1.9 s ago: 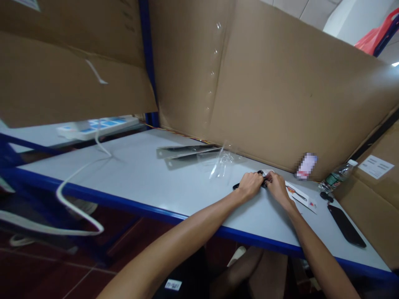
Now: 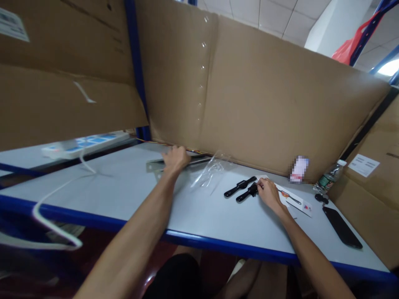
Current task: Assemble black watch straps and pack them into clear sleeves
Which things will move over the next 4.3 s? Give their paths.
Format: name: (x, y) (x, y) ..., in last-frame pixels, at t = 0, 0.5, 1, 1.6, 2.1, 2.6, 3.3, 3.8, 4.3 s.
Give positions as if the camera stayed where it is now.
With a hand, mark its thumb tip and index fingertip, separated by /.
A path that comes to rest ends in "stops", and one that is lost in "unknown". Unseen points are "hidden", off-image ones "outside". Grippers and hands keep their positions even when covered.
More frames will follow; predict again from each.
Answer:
white printed backing card: (181, 162) (183, 158) (207, 146) (249, 176) (248, 164) (235, 169) (251, 175) (235, 166) (232, 170)
clear plastic blister sleeve: (181, 162) (182, 159) (204, 148) (246, 177) (245, 165) (235, 170) (252, 177) (237, 167) (237, 169)
white printed backing card: (282, 194) (282, 195) (272, 196) (276, 199) stops
left hand: (186, 156)/(184, 152) (174, 159)/(173, 163) (184, 145)/(187, 146) (231, 166)/(242, 165) (235, 150)/(249, 157) (226, 157)/(243, 163) (247, 162)/(260, 171) (225, 153)/(244, 156) (225, 155)/(243, 160)
right hand: (260, 187)/(257, 187) (260, 185)/(257, 185) (264, 172)/(262, 178) (258, 181)/(256, 186) (253, 179)/(250, 181) (246, 183)/(248, 184) (272, 170)/(274, 176) (245, 182)/(245, 185) (243, 190)/(244, 185)

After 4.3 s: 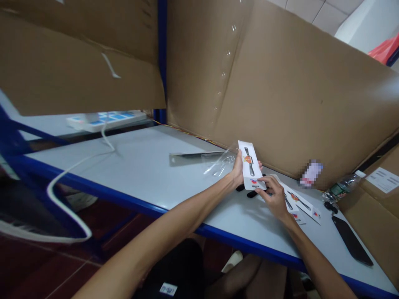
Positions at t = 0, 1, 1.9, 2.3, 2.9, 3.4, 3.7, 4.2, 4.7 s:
clear plastic blister sleeve: (251, 165) (248, 165) (245, 161) (246, 162) (246, 163) (247, 162) (246, 162) (246, 162) (243, 157)
left hand: (240, 149)/(257, 156) (238, 151)/(253, 156) (233, 147)/(251, 151) (233, 148)/(251, 152) (234, 151)/(251, 153) (235, 149)/(251, 152) (234, 149)/(251, 152) (234, 148)/(251, 151) (231, 145)/(250, 149)
right hand: (256, 187)/(256, 182) (258, 188)/(253, 187) (258, 179)/(261, 189) stops

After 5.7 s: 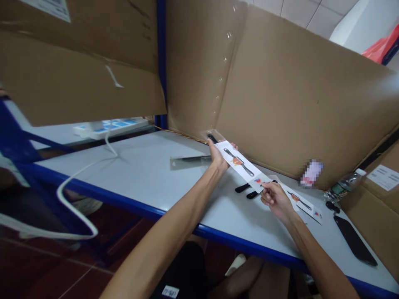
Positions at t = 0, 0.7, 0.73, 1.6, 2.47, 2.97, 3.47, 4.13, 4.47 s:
white printed backing card: (242, 165) (244, 169) (245, 169) (272, 162) (274, 182) (260, 172) stops
clear plastic blister sleeve: (216, 139) (213, 139) (214, 139) (214, 147) (244, 161) (260, 175) (263, 182) (264, 185) (261, 179)
black two-handled spokeshave tool: (213, 139) (213, 140) (213, 140) (213, 146) (244, 161) (258, 174) (261, 179) (266, 185) (278, 182)
left hand: (207, 139)/(224, 142) (205, 138)/(222, 141) (204, 138)/(220, 141) (196, 137)/(212, 138) (236, 146)/(250, 152) (263, 159)/(264, 170) (270, 168)/(269, 173) (274, 169)/(271, 177) (268, 168)/(267, 171)
right hand: (261, 184)/(265, 194) (260, 181)/(263, 186) (261, 181)/(265, 186) (292, 172)/(297, 178) (284, 177)/(287, 177) (262, 179)/(260, 174) (261, 178)/(258, 178) (266, 174)/(265, 183) (274, 170)/(272, 179)

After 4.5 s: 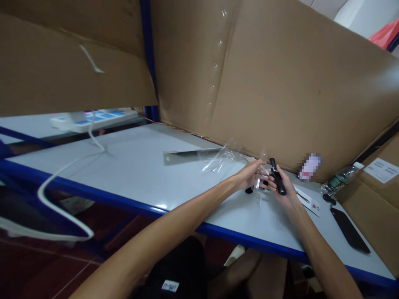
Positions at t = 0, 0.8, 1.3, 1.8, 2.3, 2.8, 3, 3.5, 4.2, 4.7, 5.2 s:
clear plastic blister sleeve: (261, 173) (228, 150) (221, 150) (208, 144) stops
black two-handled spokeshave tool: (277, 176) (271, 178) (268, 180) (268, 180) (270, 179) (276, 176) (274, 175) (272, 175) (270, 174) (271, 174) (265, 172)
left hand: (268, 162)/(267, 165) (230, 139)/(228, 137) (223, 143)/(219, 137) (223, 137)/(214, 129) (249, 144)/(253, 140) (274, 173)/(275, 169) (278, 181)/(278, 172) (276, 184)/(273, 172) (270, 163)/(270, 180) (271, 161)/(272, 181) (268, 159)/(269, 176)
right hand: (273, 163)/(271, 173) (266, 171)/(265, 176) (264, 171)/(263, 175) (264, 172)/(260, 174) (267, 169)/(264, 173) (272, 167)/(273, 173) (274, 165)/(271, 172) (272, 167)/(270, 173) (273, 166)/(270, 173) (274, 165)/(271, 173) (276, 165)/(275, 169)

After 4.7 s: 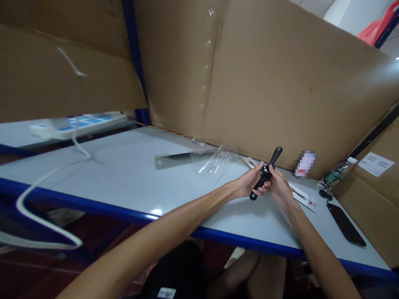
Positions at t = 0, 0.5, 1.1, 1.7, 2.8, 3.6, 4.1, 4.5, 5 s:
left hand: (265, 160)/(267, 180) (262, 159)/(264, 175) (268, 164)/(266, 183) (265, 164)/(265, 180) (261, 164)/(262, 176) (262, 169)/(261, 177) stops
right hand: (269, 164)/(266, 172) (271, 164)/(270, 168) (269, 165)/(271, 177) (267, 168)/(271, 178) (262, 172)/(261, 177) (263, 176)/(260, 177) (263, 177)/(259, 177) (261, 170)/(263, 179) (261, 174)/(264, 177)

